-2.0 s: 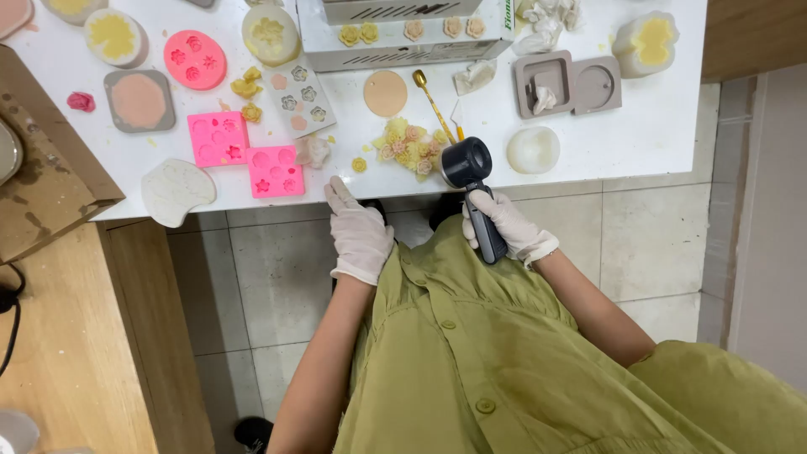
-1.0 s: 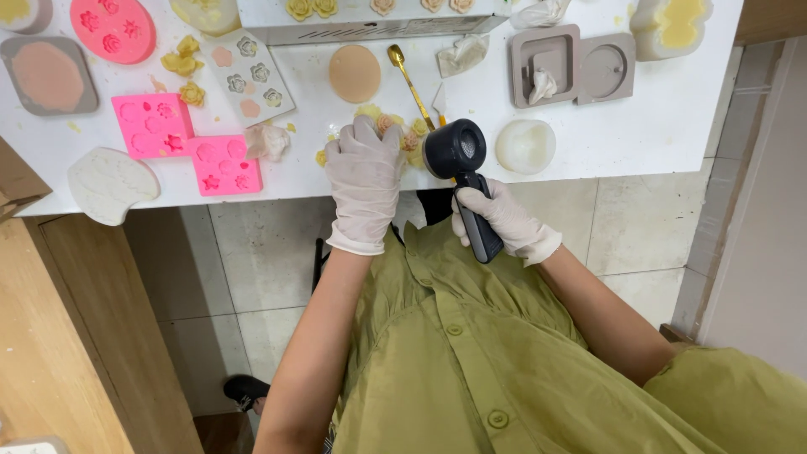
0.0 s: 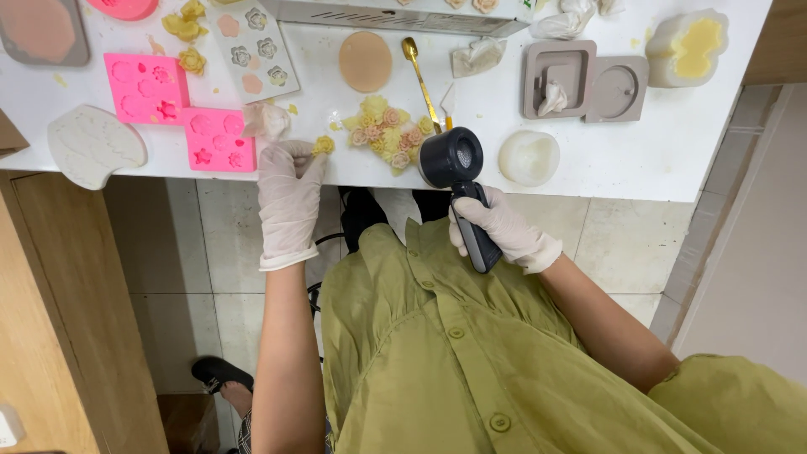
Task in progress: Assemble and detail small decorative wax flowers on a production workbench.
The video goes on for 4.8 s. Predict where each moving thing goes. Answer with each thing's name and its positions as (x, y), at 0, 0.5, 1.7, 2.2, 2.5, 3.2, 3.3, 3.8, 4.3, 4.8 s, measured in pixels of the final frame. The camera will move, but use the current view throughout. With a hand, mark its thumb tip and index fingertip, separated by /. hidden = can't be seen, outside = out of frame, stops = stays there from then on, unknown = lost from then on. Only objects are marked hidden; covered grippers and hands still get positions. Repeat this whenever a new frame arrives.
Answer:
black handheld fan: (463, 188) (465, 188) (483, 186) (474, 191) (475, 188) (488, 185) stops
left hand: (324, 156)/(313, 153) (313, 142)/(296, 131) (427, 142)/(410, 125) (337, 165)/(319, 159) (340, 177)/(321, 171) (400, 140)/(386, 118) (428, 125)/(419, 106) (441, 113)/(429, 87) (415, 111)/(421, 105) (414, 107)/(418, 101)
right hand: (460, 201)/(457, 215) (460, 200)/(457, 215) (483, 195)/(470, 206) (473, 202)/(469, 217) (468, 200)/(466, 214) (485, 192)/(475, 208) stops

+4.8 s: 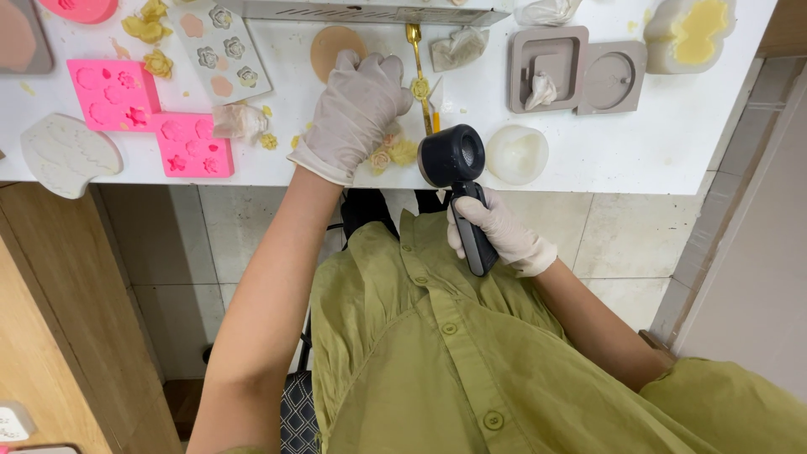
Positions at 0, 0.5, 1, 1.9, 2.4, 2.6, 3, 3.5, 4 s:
black handheld fan: (463, 188) (460, 190) (457, 192) (495, 140) (482, 110) (495, 93) stops
long gold spoon: (420, 73) (420, 73) (420, 73) (420, 73) (420, 73) (420, 73) (423, 54) (410, 70) (404, 72)
small peach wax flower: hidden hidden hidden (274, 228) (261, 248) (259, 246) (281, 254) (291, 254) (294, 255)
left hand: (388, 113)/(391, 107) (385, 128)/(392, 119) (392, 135)/(393, 125) (270, 237)/(269, 218) (265, 257)/(261, 234) (261, 254)/(256, 231) (285, 262)/(277, 240) (296, 264)/(288, 239) (300, 266)/(291, 240)
right hand: (462, 200)/(455, 214) (460, 203)/(450, 214) (454, 205)/(447, 219) (466, 163)/(496, 172) (451, 123)/(481, 110) (415, 113)/(428, 111) (433, 85)/(434, 87) (423, 100)/(433, 100) (416, 104)/(429, 101)

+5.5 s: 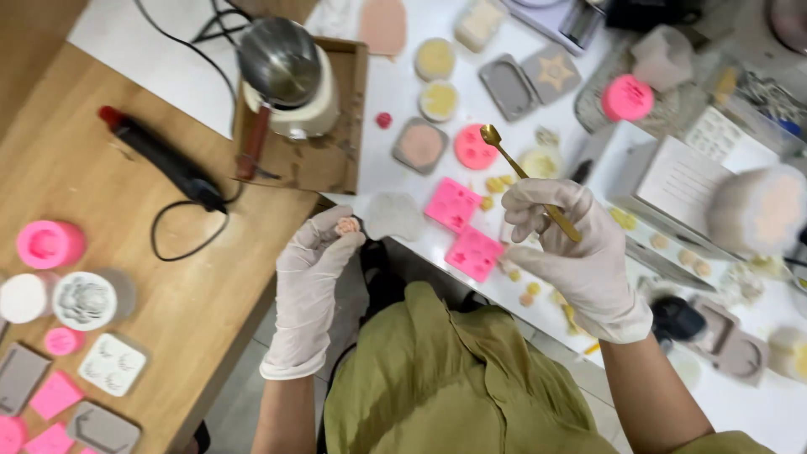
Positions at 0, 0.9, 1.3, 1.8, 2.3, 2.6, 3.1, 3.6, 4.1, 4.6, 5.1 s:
long gold spoon: (530, 183) outside (296, 19) (335, 7) (610, 234) (673, 349) (666, 354) (663, 350) (656, 347) (699, 354) (573, 199)
small peach wax flower: (347, 226) (245, 97) (242, 92) (244, 96) (334, 218) (475, 305) (517, 337) (518, 332) (515, 333) (506, 334) (444, 318)
left hand: (352, 237)/(347, 212) (249, 110)/(239, 94) (247, 103)/(233, 88) (249, 107)/(239, 89) (332, 235)/(340, 213) (470, 319)/(480, 295) (518, 344)/(513, 324) (519, 341)/(515, 320) (512, 340)/(511, 321) (506, 342)/(502, 322) (439, 327)/(437, 304)
right hand: (513, 249)/(521, 194) outside outside/(316, 9) outside/(366, 5) (686, 239)/(644, 240) (733, 360)/(696, 352) (714, 363)/(681, 356) (709, 358)/(670, 350) (695, 354)/(664, 350) (757, 364)/(721, 358) (637, 193)/(585, 201)

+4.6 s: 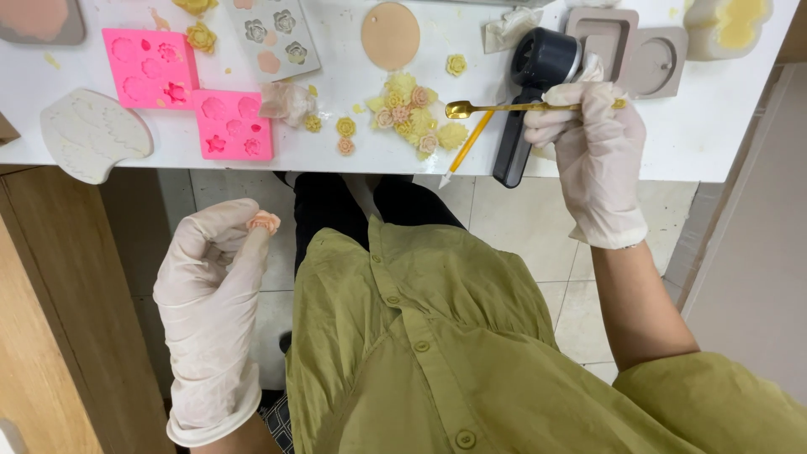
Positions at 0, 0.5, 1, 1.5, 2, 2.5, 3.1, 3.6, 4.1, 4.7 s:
long gold spoon: (535, 107) outside outside outside hidden hidden hidden hidden hidden hidden
small peach wax flower: (264, 222) (150, 255) outside (226, 223) (501, 136) (469, 134) (463, 133) stops
left hand: (268, 231)/(248, 212) (149, 271)/(125, 244) outside (231, 231)/(223, 206) (440, 203)/(433, 176) (431, 194)/(433, 181) (431, 188)/(434, 177) stops
right hand: (603, 86)/(565, 98) outside outside (251, 222)/(250, 205) (512, 136)/(510, 129) (475, 126)/(477, 127) (468, 124)/(468, 123) (471, 124)/(467, 121) (466, 125)/(474, 120) (464, 122)/(484, 114)

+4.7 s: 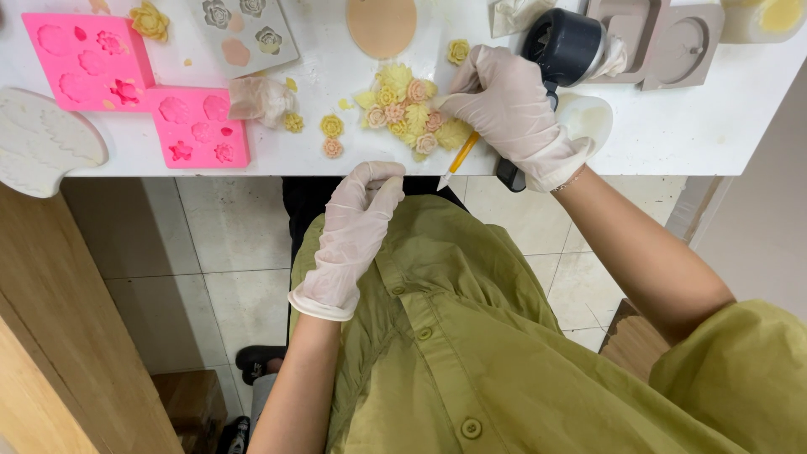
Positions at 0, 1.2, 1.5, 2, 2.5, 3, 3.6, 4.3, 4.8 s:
black handheld fan: (547, 88) (547, 88) (547, 88) (547, 88) (552, 104) (602, 172) (548, 194) (516, 173) (517, 164)
left hand: (398, 183)/(401, 171) (394, 185)/(396, 174) (393, 186)/(395, 175) (383, 193)/(386, 181) (388, 207)/(388, 192) (403, 203)/(399, 183) (393, 201)/(388, 184) (426, 170)/(421, 128) (444, 166)/(415, 113)
right hand: (439, 105)/(463, 95) (437, 118)/(465, 100) (434, 113)/(468, 98) (572, 117)/(576, 137) (514, 119)/(553, 118) (584, 170)/(561, 168) (538, 207)/(521, 177) (518, 183)/(505, 159) (524, 166)/(504, 156)

